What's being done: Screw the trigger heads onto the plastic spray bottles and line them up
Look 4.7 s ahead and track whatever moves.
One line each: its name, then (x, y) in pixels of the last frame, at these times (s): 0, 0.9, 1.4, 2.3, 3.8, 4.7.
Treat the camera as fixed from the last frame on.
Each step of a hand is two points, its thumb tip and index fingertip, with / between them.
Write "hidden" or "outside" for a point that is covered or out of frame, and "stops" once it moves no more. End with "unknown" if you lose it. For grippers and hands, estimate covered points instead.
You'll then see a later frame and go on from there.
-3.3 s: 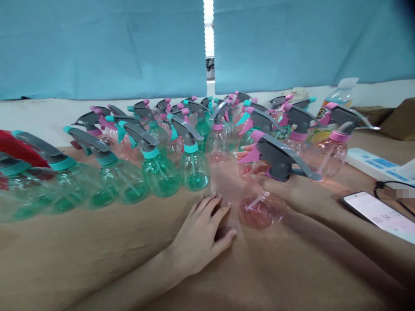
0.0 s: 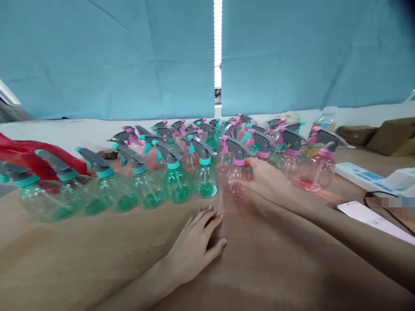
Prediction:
pink spray bottle with grey head: (238, 172) (232, 165) stops
pink spray bottle with teal nozzle: (261, 162) (261, 162) (261, 162) (274, 181) (273, 197) (268, 200)
left hand: (223, 241)/(223, 219) (222, 236)/(226, 218) (247, 222)/(253, 210) (266, 208)/(251, 185) (247, 242)/(241, 210) (248, 241)/(242, 210)
right hand: (232, 180)/(243, 167) (283, 159)/(288, 159) (286, 161)/(294, 160) (275, 181)/(276, 175) (262, 180)/(253, 165) (253, 185)/(253, 182)

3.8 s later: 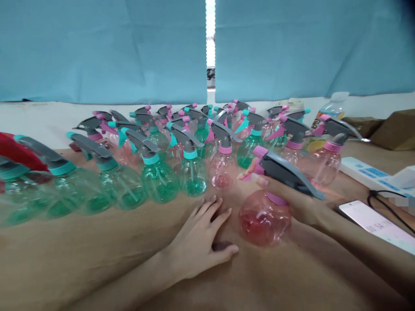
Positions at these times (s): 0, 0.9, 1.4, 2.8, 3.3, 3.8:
pink spray bottle with teal nozzle: (270, 203) (263, 212) (265, 212) hidden hidden (264, 210)
right hand: (257, 183)/(246, 163) (245, 192)/(244, 186) (244, 200)/(251, 191) unknown

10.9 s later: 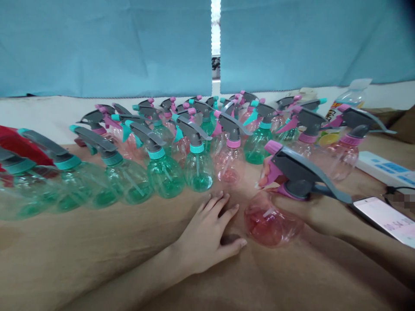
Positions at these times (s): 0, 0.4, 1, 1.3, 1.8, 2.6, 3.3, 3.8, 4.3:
pink spray bottle with teal nozzle: hidden hidden (276, 203) (274, 207) (271, 202) (269, 162) (263, 152) stops
left hand: (246, 245)/(239, 209) (246, 245)/(239, 208) (216, 220)/(235, 215) (216, 219)/(234, 216) (224, 225)/(239, 225) (262, 240)/(259, 217) (277, 232)/(276, 211) (282, 221)/(286, 205) (281, 217)/(286, 204)

